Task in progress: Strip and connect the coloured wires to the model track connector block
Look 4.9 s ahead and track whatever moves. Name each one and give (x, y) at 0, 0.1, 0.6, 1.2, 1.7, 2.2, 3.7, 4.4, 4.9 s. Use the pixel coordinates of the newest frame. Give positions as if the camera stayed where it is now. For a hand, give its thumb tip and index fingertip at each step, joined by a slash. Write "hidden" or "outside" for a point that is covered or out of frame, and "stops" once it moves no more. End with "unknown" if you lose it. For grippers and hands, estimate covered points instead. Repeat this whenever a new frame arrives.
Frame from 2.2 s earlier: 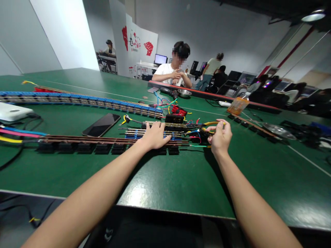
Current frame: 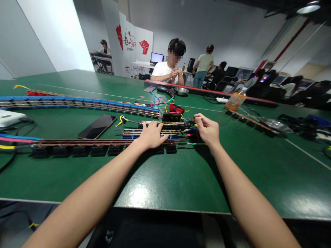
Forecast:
yellow-handled pliers: (197, 123) (195, 122) (191, 127) (196, 123) (202, 122) (201, 122) (196, 132) (180, 144) (183, 143)
right hand: (195, 117)/(193, 118) (192, 119)/(190, 120) (189, 127)/(186, 124) (195, 122)/(192, 120) (213, 113)/(208, 113) (198, 120)/(201, 115) (201, 130)/(196, 122) (173, 150)/(169, 143) (175, 147)/(174, 138)

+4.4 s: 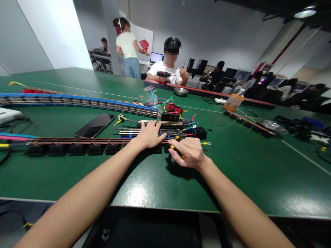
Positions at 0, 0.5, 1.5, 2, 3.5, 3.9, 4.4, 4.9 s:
yellow-handled pliers: (177, 143) (180, 143) (193, 133) (182, 143) (201, 129) (193, 131) (178, 146) (177, 146)
right hand: (170, 150)/(166, 143) (173, 147)/(172, 138) (196, 131)/(194, 124) (176, 141)/(174, 138) (213, 122)/(209, 118) (198, 126)/(195, 123) (172, 147)/(168, 143) (171, 149)/(167, 144)

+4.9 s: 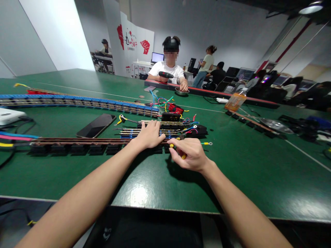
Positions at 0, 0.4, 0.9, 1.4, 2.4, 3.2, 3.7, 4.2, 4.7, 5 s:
yellow-handled pliers: (177, 146) (194, 131) (195, 131) (208, 125) (205, 122) (204, 120) (205, 122) (200, 123) (200, 124) (198, 126)
right hand: (171, 149)/(167, 144) (202, 124)/(199, 121) (202, 122)/(200, 120) (227, 116)/(223, 113) (216, 118)/(214, 113) (199, 120)/(211, 109) (201, 118)/(213, 115) (196, 121)/(199, 116) (200, 120)/(199, 118) (196, 122)/(196, 120)

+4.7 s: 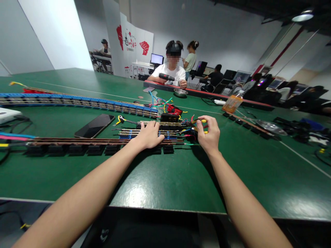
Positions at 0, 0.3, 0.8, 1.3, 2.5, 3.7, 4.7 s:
yellow-handled pliers: (198, 125) (196, 127) (191, 128) (189, 130) (205, 126) (203, 123) (190, 129)
right hand: (198, 121)/(197, 119) (194, 123)/(194, 121) (190, 127)/(187, 125) (187, 129)/(184, 127) (220, 117)/(212, 120) (211, 116)/(209, 114) (189, 129)/(186, 127)

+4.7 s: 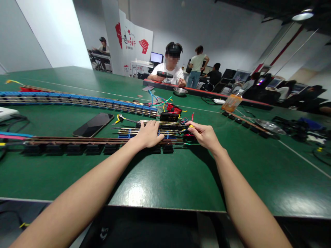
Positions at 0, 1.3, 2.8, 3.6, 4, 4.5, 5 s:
yellow-handled pliers: (189, 128) (199, 123) (201, 123) (194, 127) (181, 139) (179, 145) (179, 144)
left hand: (162, 134)/(159, 129) (163, 134)/(159, 129) (162, 133)/(159, 128) (163, 134)/(160, 122) (164, 134)/(161, 123) (165, 132)/(161, 124) (169, 134)/(163, 123)
right hand: (188, 128)/(185, 126) (210, 114)/(203, 116) (208, 123)/(206, 113) (200, 125)/(197, 116) (183, 141)/(172, 136) (181, 151)/(169, 144) (180, 151)/(169, 146)

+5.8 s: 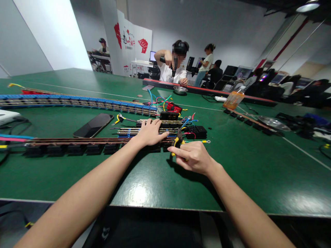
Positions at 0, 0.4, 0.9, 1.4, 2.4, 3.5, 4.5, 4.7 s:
yellow-handled pliers: (177, 143) (188, 140) (194, 133) (195, 132) (193, 139) (181, 146) (198, 134) (197, 133)
left hand: (169, 132)/(163, 123) (167, 132)/(162, 123) (166, 132)/(162, 123) (166, 132)/(162, 122) (173, 137)/(165, 123) (173, 145)/(166, 124) (173, 147)/(164, 130) (173, 149)/(164, 130)
right hand: (177, 155)/(168, 150) (184, 142)/(182, 135) (207, 123)/(203, 124) (207, 126)/(204, 121) (193, 137)/(191, 135) (178, 154)/(170, 149) (213, 124)/(208, 124) (210, 125)/(208, 123)

